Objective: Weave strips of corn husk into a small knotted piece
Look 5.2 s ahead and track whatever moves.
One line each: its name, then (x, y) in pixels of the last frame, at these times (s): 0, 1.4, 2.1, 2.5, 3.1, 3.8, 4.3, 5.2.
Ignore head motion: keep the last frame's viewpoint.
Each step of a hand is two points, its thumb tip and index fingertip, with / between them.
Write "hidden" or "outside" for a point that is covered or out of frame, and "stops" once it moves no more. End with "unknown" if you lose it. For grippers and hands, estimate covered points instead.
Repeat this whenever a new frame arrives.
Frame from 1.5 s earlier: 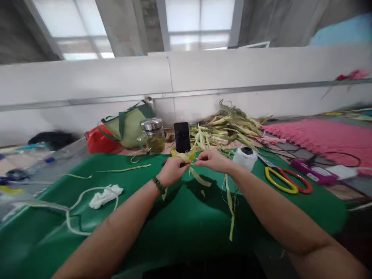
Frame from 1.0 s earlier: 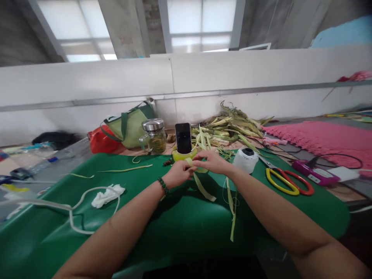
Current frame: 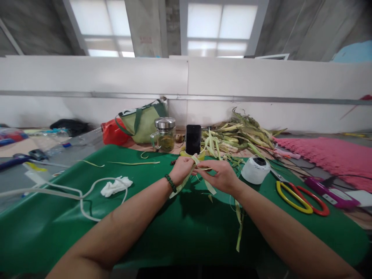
pale green woven corn husk strips: (195, 166) (197, 163) (193, 163) (195, 162) (202, 158) (201, 162) (202, 165) (202, 167)
left hand: (198, 156)/(200, 167) (204, 155)/(205, 158) (200, 156)/(199, 153) (203, 157)/(202, 154) (206, 160)/(206, 161) (203, 163)/(204, 162) (204, 168)/(204, 166) (211, 173)/(209, 173)
right hand: (199, 171)/(196, 169) (198, 164)/(205, 163) (196, 168)/(194, 170) (196, 168)/(193, 170) (202, 160)/(208, 166) (203, 164)/(206, 168) (208, 165)/(211, 169) (201, 168)/(204, 168)

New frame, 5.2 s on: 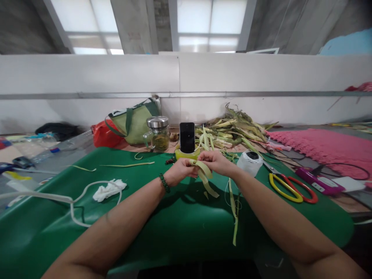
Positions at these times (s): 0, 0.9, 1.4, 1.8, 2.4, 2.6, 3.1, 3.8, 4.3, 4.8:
left hand: (205, 170)/(204, 170) (203, 166)/(200, 172) (197, 162)/(198, 160) (193, 160)/(195, 155) (194, 162)/(195, 157) (194, 161)/(195, 157) (196, 164)/(197, 158) (198, 168)/(198, 165) (198, 168)/(197, 166) (197, 161)/(198, 162)
right hand: (196, 166)/(199, 166) (197, 171)/(199, 169) (204, 168)/(207, 165) (200, 162)/(205, 159) (199, 169)/(206, 165) (202, 163)/(207, 159) (204, 164)/(209, 161) (199, 167)/(201, 169) (199, 167)/(199, 170) (195, 173)/(195, 162)

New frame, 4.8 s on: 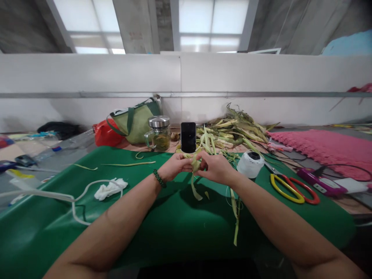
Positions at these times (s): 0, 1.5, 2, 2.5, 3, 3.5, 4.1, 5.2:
pale green woven corn husk strips: (195, 164) (195, 162) (197, 169) (196, 172) (194, 169) (197, 166) (196, 169) (195, 164)
left hand: (198, 161)/(198, 162) (197, 163)/(195, 161) (200, 167)/(197, 167) (204, 171)/(199, 172) (202, 163)/(202, 169) (201, 166)/(202, 167) (202, 165)/(203, 170) (201, 162)/(199, 165)
right hand: (196, 173)/(196, 162) (197, 168)/(207, 172) (204, 170)/(196, 166) (198, 174)/(199, 175) (196, 168)/(200, 168) (201, 164)/(203, 164) (197, 167)/(201, 169) (198, 169)/(197, 169)

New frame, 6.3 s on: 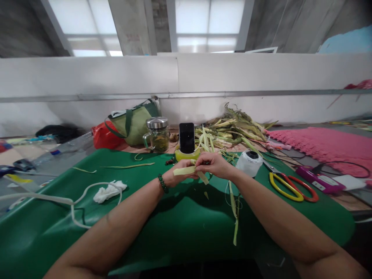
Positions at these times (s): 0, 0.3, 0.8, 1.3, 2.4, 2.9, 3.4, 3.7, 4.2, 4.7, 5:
pale green woven corn husk strips: (195, 169) (194, 166) (195, 164) (196, 162) (192, 160) (192, 163) (193, 161) stops
left hand: (204, 177)/(201, 172) (205, 176)/(204, 171) (198, 160)/(202, 162) (200, 163)/(201, 162) (197, 160)/(196, 161) (199, 163)/(198, 165) (204, 166)/(202, 164) (198, 160)/(197, 160) (198, 159)/(196, 157) (198, 163)/(196, 160) (195, 165)/(196, 160)
right hand: (194, 168)/(197, 170) (196, 166)/(200, 163) (198, 162)/(198, 162) (198, 160)/(199, 161) (198, 164)/(204, 167) (196, 164)/(200, 175) (200, 162)/(197, 158) (206, 164)/(202, 163) (198, 168)/(198, 171) (200, 157)/(200, 164) (202, 161)/(201, 164)

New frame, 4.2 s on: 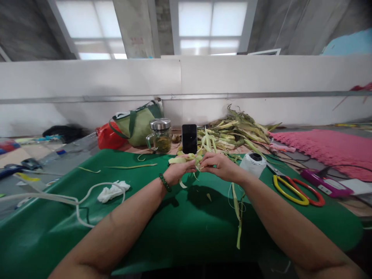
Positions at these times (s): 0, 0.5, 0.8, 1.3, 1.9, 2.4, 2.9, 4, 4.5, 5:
left hand: (200, 160)/(198, 159) (201, 164)/(199, 161) (198, 167)/(199, 162) (199, 169)/(201, 160) (198, 169)/(201, 161) (203, 166)/(202, 158) (207, 166)/(200, 164) (208, 168)/(206, 163) (210, 168)/(210, 174) (205, 165)/(204, 171)
right hand: (201, 169)/(201, 172) (203, 158)/(203, 165) (205, 162)/(204, 166) (202, 161)/(204, 164) (200, 162)/(200, 159) (200, 161)/(205, 163) (199, 163)/(204, 163) (203, 156)/(206, 161) (208, 152)/(210, 157) (209, 151)/(213, 156)

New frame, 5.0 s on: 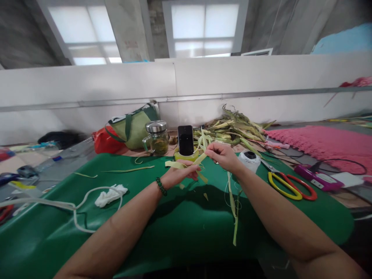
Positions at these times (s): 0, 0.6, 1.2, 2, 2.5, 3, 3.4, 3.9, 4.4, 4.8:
pale green woven corn husk strips: (194, 165) (187, 162) (182, 161) (186, 164) (186, 166) (190, 170) (192, 170) (191, 167) (195, 169) (199, 172)
left hand: (201, 166)/(201, 171) (199, 165)/(197, 166) (191, 159)/(187, 160) (197, 162)/(193, 165) (199, 169)/(192, 170) (203, 175)/(196, 178) (201, 170)/(198, 173) (197, 166)/(194, 168) (207, 177)/(200, 180) (208, 175)/(198, 180)
right hand: (204, 151)/(209, 156) (192, 168)/(199, 175) (201, 165)/(208, 169) (191, 166)/(194, 175) (193, 171)/(205, 179) (190, 164)/(199, 168) (198, 156)/(205, 163) (198, 158)/(202, 160) (193, 160)/(198, 166) (199, 152)/(204, 158)

